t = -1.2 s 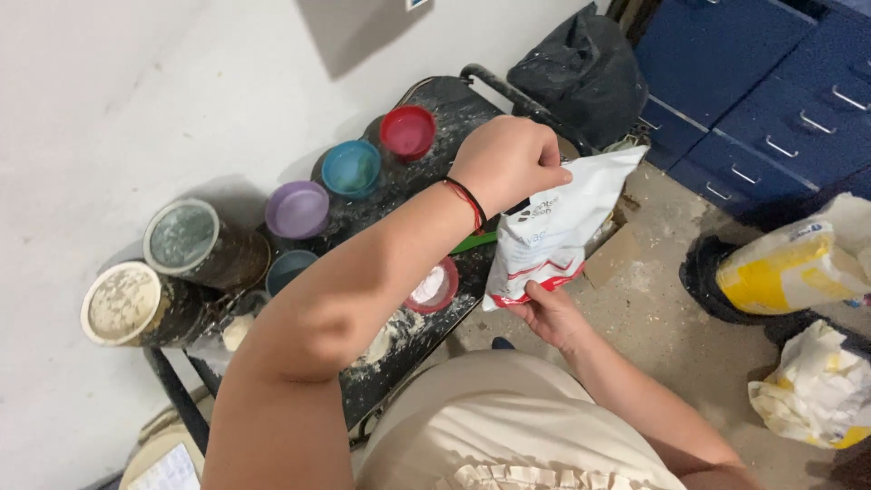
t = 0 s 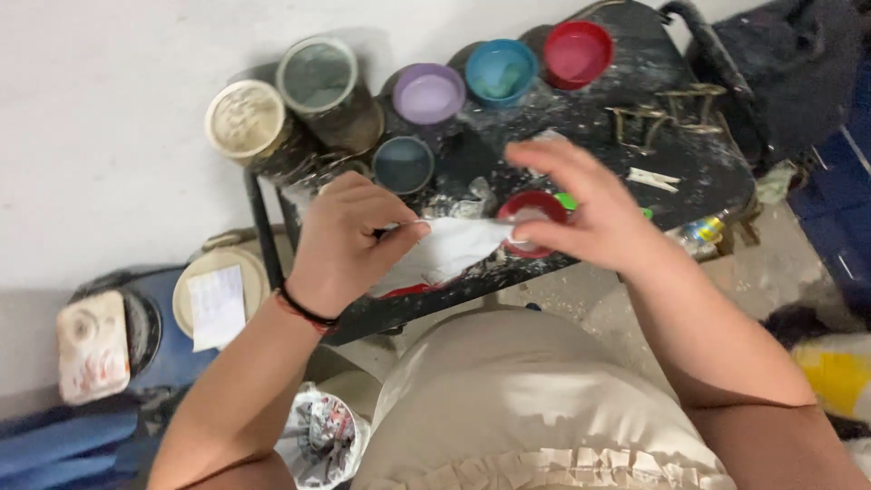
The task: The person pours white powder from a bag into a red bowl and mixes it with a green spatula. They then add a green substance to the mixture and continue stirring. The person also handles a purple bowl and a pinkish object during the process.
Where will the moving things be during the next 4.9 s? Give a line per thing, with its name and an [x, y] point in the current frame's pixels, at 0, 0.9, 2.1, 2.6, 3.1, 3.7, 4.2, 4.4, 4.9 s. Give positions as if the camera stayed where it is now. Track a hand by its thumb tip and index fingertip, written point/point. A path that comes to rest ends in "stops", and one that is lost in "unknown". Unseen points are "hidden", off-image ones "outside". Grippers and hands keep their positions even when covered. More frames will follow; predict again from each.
white and red powder bag: [442, 253] [400, 276] [443, 262] [425, 262] [388, 296] [443, 181] outside outside outside
white clothespin: [653, 178] [653, 178] hidden [661, 168] [574, 167] [357, 166] hidden hidden hidden
left hand: [418, 219]/[420, 223] [398, 264]/[390, 257] [402, 260]/[390, 264] [394, 260]/[393, 272] [396, 267]/[394, 262] [370, 182]/[366, 190] outside outside outside
right hand: [508, 240]/[510, 151] [423, 237]/[407, 229] [603, 180]/[613, 179] [675, 185]/[681, 181] [396, 261]/[374, 258] [583, 254]/[590, 217] [797, 334]/[816, 307] [838, 355]/[856, 332] [693, 242]/[677, 230]

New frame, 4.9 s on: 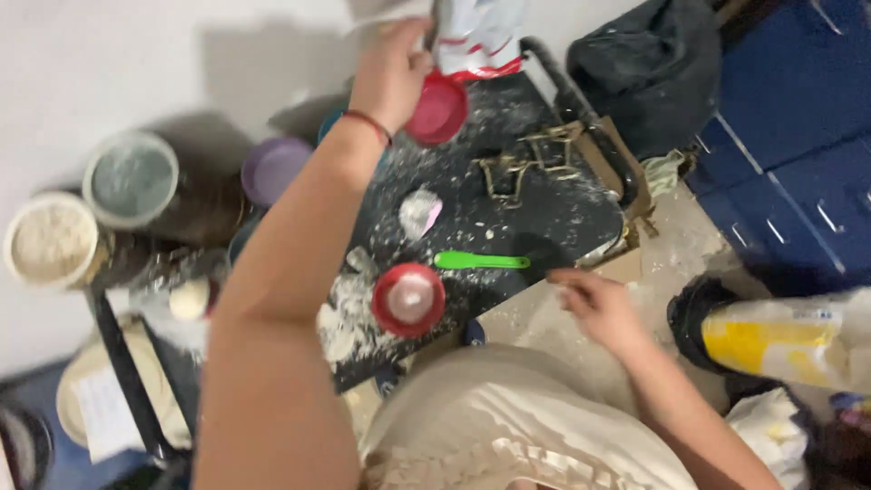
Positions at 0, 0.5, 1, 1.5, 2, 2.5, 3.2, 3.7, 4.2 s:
white and red powder bag: [479, 34] [413, 65] stops
red bowl with white powder: [408, 299] [382, 305] [238, 354] [237, 343] [300, 314] [320, 317] [306, 329] [300, 333] [292, 338]
purple bowl: [276, 170] [276, 170] [276, 170] [274, 196] [342, 272] [354, 286] [341, 293] [340, 289] [318, 220]
left hand: [422, 52]/[430, 21] [349, 325]/[342, 300] [229, 367]/[253, 330] [228, 364]/[249, 333] [288, 329]/[301, 297] [305, 332]/[318, 298] [296, 343]/[315, 307] [288, 348]/[314, 308] [273, 348]/[297, 312]
right hand: [567, 291]/[552, 279] [419, 291]/[412, 293] [296, 218]/[298, 174] [314, 233]/[319, 216] [379, 312]/[382, 290] [393, 322]/[397, 305] [387, 328]/[395, 316] [388, 324]/[395, 314] [361, 253]/[369, 235]

